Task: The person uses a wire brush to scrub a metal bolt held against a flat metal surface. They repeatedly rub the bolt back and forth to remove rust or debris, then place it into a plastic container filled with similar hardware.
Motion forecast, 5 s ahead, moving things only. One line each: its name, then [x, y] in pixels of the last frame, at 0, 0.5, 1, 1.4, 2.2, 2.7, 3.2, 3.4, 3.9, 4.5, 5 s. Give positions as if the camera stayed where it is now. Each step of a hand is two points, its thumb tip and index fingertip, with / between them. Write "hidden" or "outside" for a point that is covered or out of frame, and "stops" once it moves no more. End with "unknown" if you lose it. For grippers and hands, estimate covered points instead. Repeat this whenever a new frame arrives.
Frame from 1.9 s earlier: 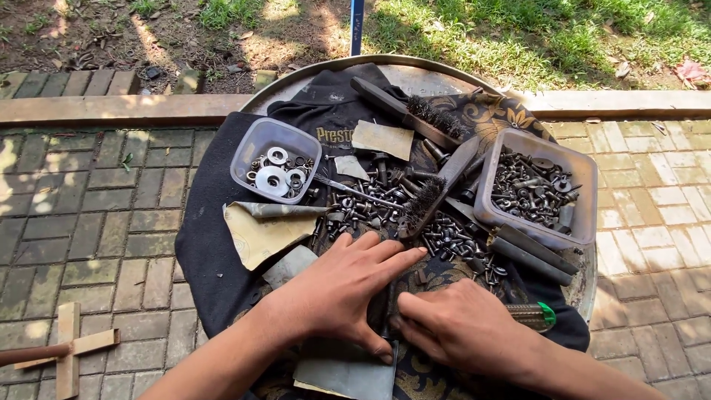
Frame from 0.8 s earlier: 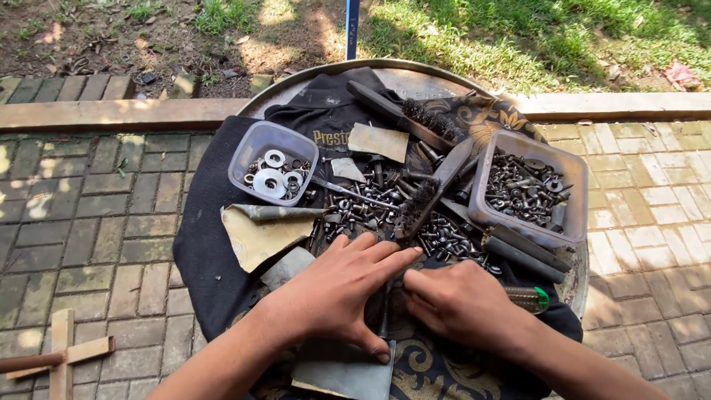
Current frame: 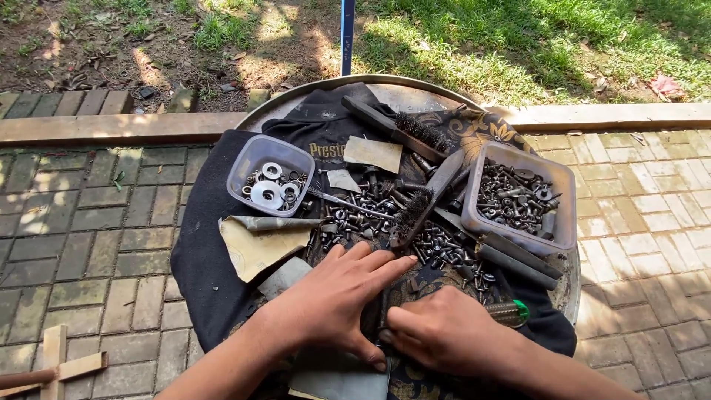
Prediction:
utility knife with green end cap: [490, 316] [499, 303] [491, 315] [495, 307] [492, 316] [503, 307] [506, 307] [506, 307] [499, 312] [455, 299] [457, 306]
right hand: [387, 333]/[412, 332] [400, 303]/[419, 305] [385, 331]/[411, 329] [398, 309]/[411, 306] [388, 324]/[403, 314] [400, 291]/[417, 293] [405, 291]/[420, 292] [405, 294]/[423, 296] [401, 294]/[419, 305] [396, 312]/[409, 302] [394, 312]/[404, 305]

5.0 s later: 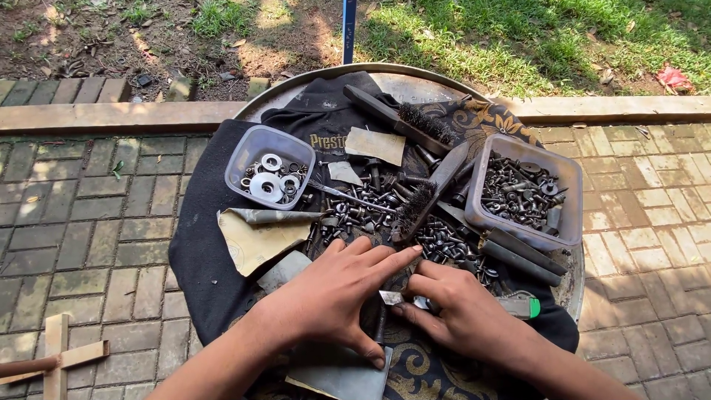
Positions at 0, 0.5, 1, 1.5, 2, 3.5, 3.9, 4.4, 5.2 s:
right hand: [395, 308]/[405, 301] [403, 295]/[421, 292] [395, 309]/[409, 304] [397, 304]/[414, 300] [393, 309]/[408, 303] [393, 301]/[412, 298] [393, 306]/[412, 301] [391, 323]/[409, 316] [390, 318]/[414, 315]

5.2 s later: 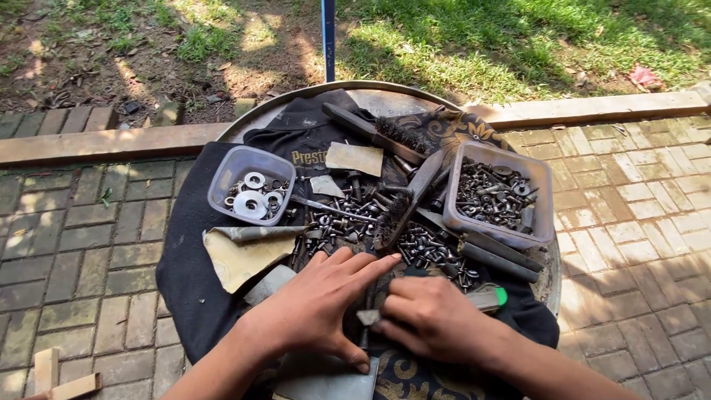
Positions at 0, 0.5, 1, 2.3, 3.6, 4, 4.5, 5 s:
utility knife with green end cap: [433, 307] [433, 311] [444, 298] [562, 335] [560, 371] [564, 362] [553, 373] [566, 357]
long dark metal bolt: [366, 322] [368, 320] [371, 320] [483, 320] [485, 334] [485, 337] stops
left hand: [363, 373]/[398, 260] [361, 373]/[398, 261] [366, 372]/[400, 258] [470, 356]/[530, 276] [475, 385]/[519, 295] [473, 380]/[521, 294] [465, 378]/[520, 297] [460, 378]/[516, 295]
right hand: [374, 324]/[397, 320] [373, 331]/[392, 323] [378, 309]/[405, 305] [497, 314]/[501, 305] [487, 351]/[495, 351] [493, 339]/[504, 341] [477, 356]/[487, 353] [494, 335]/[508, 341]

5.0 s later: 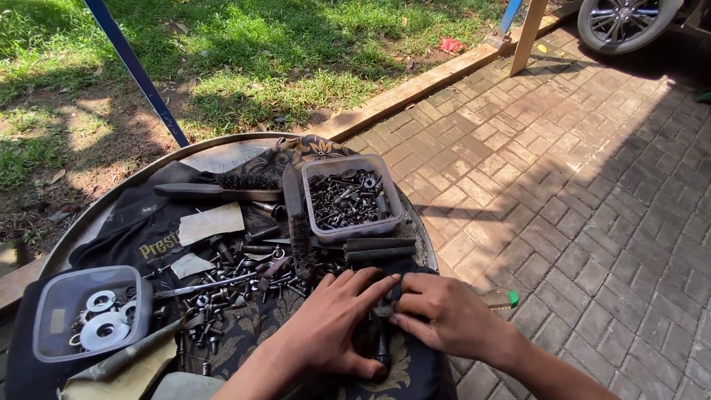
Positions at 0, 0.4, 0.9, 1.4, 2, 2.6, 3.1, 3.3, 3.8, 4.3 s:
utility knife with green end cap: [447, 304] [441, 319] [444, 314] [448, 306] [442, 305] [439, 306] [455, 320] [449, 320] [444, 313] [447, 328]
right hand: [391, 319]/[404, 317] [386, 341]/[396, 337] [386, 333]/[400, 330] [390, 315]/[400, 314] [388, 315]/[399, 316] [394, 326]/[395, 319] [409, 336]/[407, 327] [402, 333]/[400, 324] [398, 320]/[392, 312] [396, 340]/[393, 333]

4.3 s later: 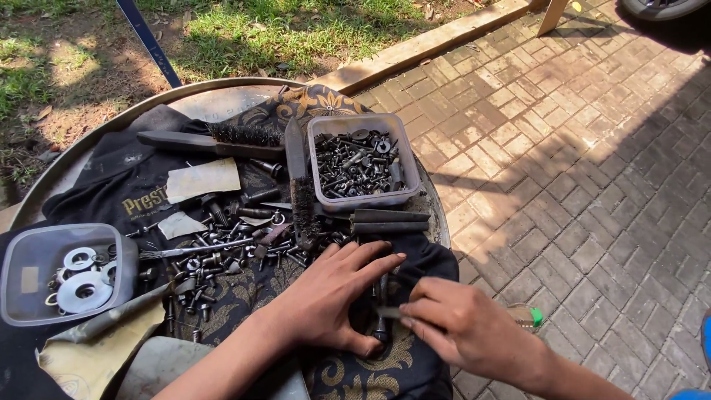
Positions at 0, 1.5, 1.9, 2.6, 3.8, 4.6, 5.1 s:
utility knife with green end cap: [460, 314] [456, 312] [454, 303] [459, 293] [468, 279] [450, 305] [455, 283]
left hand: [375, 353]/[403, 258] [394, 352]/[403, 250] stops
right hand: [403, 323]/[400, 315] [401, 329]/[400, 319] [400, 319]/[402, 311] [403, 306]/[403, 299] [413, 289]/[414, 283] [397, 322]/[396, 312] [404, 294]/[403, 288]

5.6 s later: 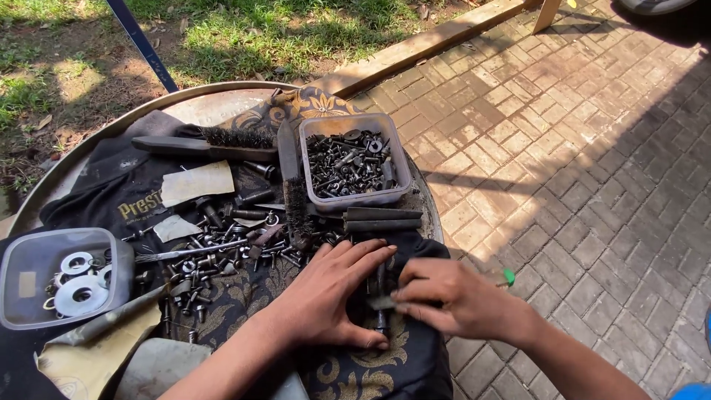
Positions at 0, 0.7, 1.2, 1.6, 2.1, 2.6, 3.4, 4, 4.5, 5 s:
utility knife with green end cap: [442, 290] [447, 279] [445, 288] [435, 292] [356, 262] [339, 278] [329, 271] stops
long dark metal bolt: [381, 297] [382, 297] [381, 298] [370, 313] [298, 316] [284, 324] [281, 325] [280, 324] [280, 321] [279, 317]
left hand: [386, 349]/[394, 249] [387, 349]/[392, 249] [386, 350]/[394, 249] [370, 364]/[390, 253] [301, 362]/[299, 244] [298, 367]/[289, 249] [297, 370]/[288, 250] [290, 374]/[284, 235] [294, 369]/[289, 240] [296, 367]/[285, 239]
right hand: [398, 310]/[397, 304] [398, 292]/[395, 284] [395, 304]/[389, 300] [390, 313]/[391, 309] [306, 324]/[302, 319] [290, 330]/[300, 320] [286, 313]/[293, 301] [291, 320]/[292, 301] [286, 316]/[306, 299] [290, 309]/[308, 290]

